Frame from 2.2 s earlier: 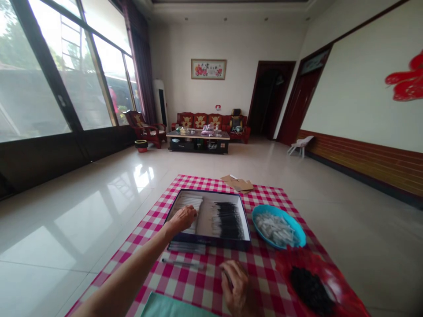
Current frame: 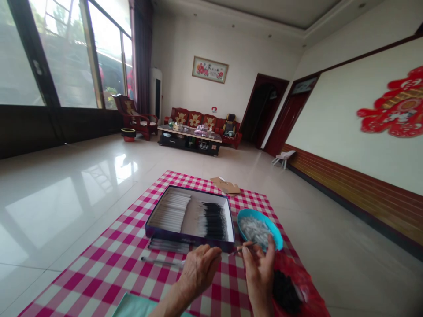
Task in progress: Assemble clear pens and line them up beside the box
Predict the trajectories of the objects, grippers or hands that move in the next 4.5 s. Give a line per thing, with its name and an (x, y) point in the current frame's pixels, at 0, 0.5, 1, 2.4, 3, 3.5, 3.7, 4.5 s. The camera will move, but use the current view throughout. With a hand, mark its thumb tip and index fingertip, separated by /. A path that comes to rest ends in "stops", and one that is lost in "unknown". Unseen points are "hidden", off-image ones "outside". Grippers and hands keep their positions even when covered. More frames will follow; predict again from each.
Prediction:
clear pen barrel: (219, 254) (223, 257) (206, 273) (189, 280) (187, 280) (191, 279) (208, 276) (209, 276)
black ink refill: (243, 247) (240, 250) (230, 269) hidden hidden hidden hidden hidden
small black end plug: hidden hidden hidden hidden hidden (251, 269) (233, 273) (231, 278)
left hand: (218, 257)/(222, 255) (218, 261)/(223, 259) (222, 274)/(227, 268) (222, 279)/(224, 280) (222, 279)/(225, 282) (223, 279)/(227, 279) (224, 277)/(227, 277) (226, 281)/(229, 281)
right hand: (248, 246)/(267, 234) (239, 253)/(258, 241) (239, 269)/(236, 266) (276, 283)/(267, 277) (274, 281)/(267, 284) (252, 270)/(250, 266) (237, 277)/(231, 270) (236, 282)/(230, 275)

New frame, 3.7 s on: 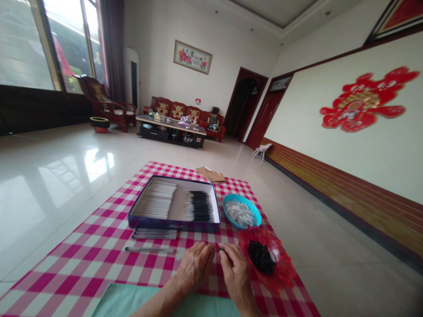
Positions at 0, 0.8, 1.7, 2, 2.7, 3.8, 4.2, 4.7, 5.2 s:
clear pen barrel: (197, 254) (198, 254) (199, 253) (198, 253) (198, 254) (200, 255) (200, 254) (199, 254) (207, 252)
right hand: (223, 250)/(218, 245) (223, 255)/(217, 250) (222, 253)/(218, 255) (222, 250)/(217, 258) (223, 251)/(218, 261) (223, 251)/(217, 257) (222, 254)/(217, 255) (221, 253)/(217, 259) (228, 251)/(221, 260)

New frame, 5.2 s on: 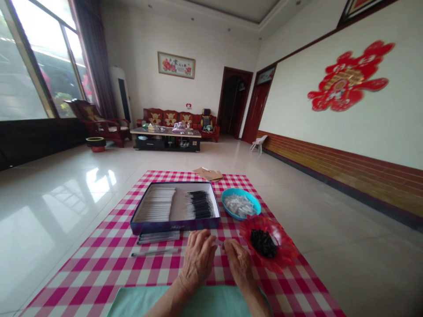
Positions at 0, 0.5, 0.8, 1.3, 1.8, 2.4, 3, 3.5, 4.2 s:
clear pen barrel: (208, 246) (202, 238) (197, 226) (212, 243) (213, 244) (212, 241) (212, 241) (212, 240) (208, 246)
clear pen cap: hidden hidden hidden hidden hidden (226, 230) (225, 234) (221, 238) (218, 240)
left hand: (212, 245)/(215, 240) (201, 230)/(204, 235) (202, 228)/(204, 223) (212, 246)/(218, 239) (213, 246)/(219, 240) (213, 245)/(219, 240) (213, 245)/(219, 239) (213, 245)/(217, 240) (211, 247)/(211, 255)
right hand: (228, 241)/(224, 251) (221, 245)/(222, 260) (222, 244)/(219, 256) (274, 232)/(270, 232) (272, 240)/(267, 240) (225, 232)/(227, 229) (226, 235)/(225, 232) (225, 238)/(224, 233) (219, 240)/(218, 236)

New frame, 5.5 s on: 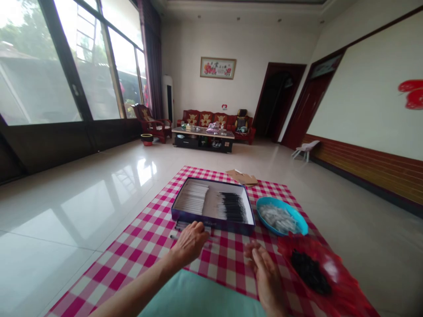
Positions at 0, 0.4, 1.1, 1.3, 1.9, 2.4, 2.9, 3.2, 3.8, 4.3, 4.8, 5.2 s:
clear pen barrel: hidden hidden hidden hidden hidden hidden (201, 191) (202, 192) (208, 197) (227, 206) (248, 228) (248, 227)
black ink refill: hidden hidden hidden hidden hidden hidden hidden hidden (233, 210) (249, 204) (266, 220) (260, 224)
left hand: (206, 236)/(204, 242) (198, 238)/(198, 241) (197, 236)/(198, 239) (207, 237)/(207, 243) (202, 209)/(202, 207) (200, 198)/(200, 196) (203, 192)/(203, 193) (202, 192)/(203, 192) (209, 197)/(210, 197) (226, 208)/(231, 201) (246, 231)/(253, 231) (247, 232)/(251, 238)
right hand: (255, 250)/(251, 243) (254, 249)/(250, 243) (254, 249)/(249, 246) (254, 249)/(248, 246) (250, 252)/(245, 247) (249, 252)/(246, 246) (249, 246)/(247, 240) (238, 212)/(232, 211) (237, 215)/(232, 217) (249, 200)/(256, 187) (270, 216)/(291, 207) (260, 222)/(278, 213)

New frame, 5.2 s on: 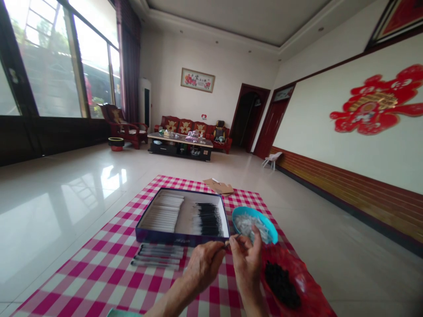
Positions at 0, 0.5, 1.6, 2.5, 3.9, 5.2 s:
clear pen barrel: (223, 244) (218, 241) (221, 252) (222, 259) (210, 259) (211, 262)
black ink refill: (235, 240) (223, 239) hidden hidden hidden hidden
small black end plug: hidden hidden (273, 268) (230, 261) (230, 263) (230, 267)
left hand: (221, 251)/(226, 256) (218, 246)/(224, 249) (221, 256)/(225, 255) (223, 266)/(226, 268) (222, 265)/(224, 270) (221, 269)/(221, 274)
right hand: (235, 238)/(252, 225) (225, 241)/(224, 239) (280, 270)/(276, 271) (233, 262)/(229, 256) (233, 265)/(229, 262) (233, 268)/(230, 266)

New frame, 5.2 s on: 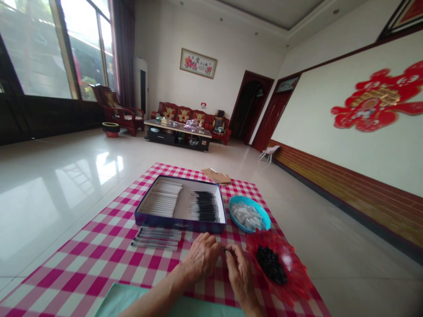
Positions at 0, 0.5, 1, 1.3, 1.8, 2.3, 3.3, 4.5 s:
clear pen barrel: (208, 245) (207, 246) (207, 246) (208, 246) (213, 242) (213, 233) (217, 238) (211, 243)
left hand: (217, 251)/(217, 255) (217, 252)/(218, 255) (218, 252)/(219, 256) (218, 252)/(219, 256) (222, 251)/(225, 249) (219, 237)/(219, 239) (213, 243)/(220, 237) (218, 245)/(222, 245)
right hand: (228, 251)/(225, 248) (227, 251)/(224, 249) (229, 248)/(225, 256) (227, 249)/(224, 257) (232, 247)/(226, 257) (227, 250)/(220, 258) (243, 213)/(245, 211) (231, 238)/(230, 234)

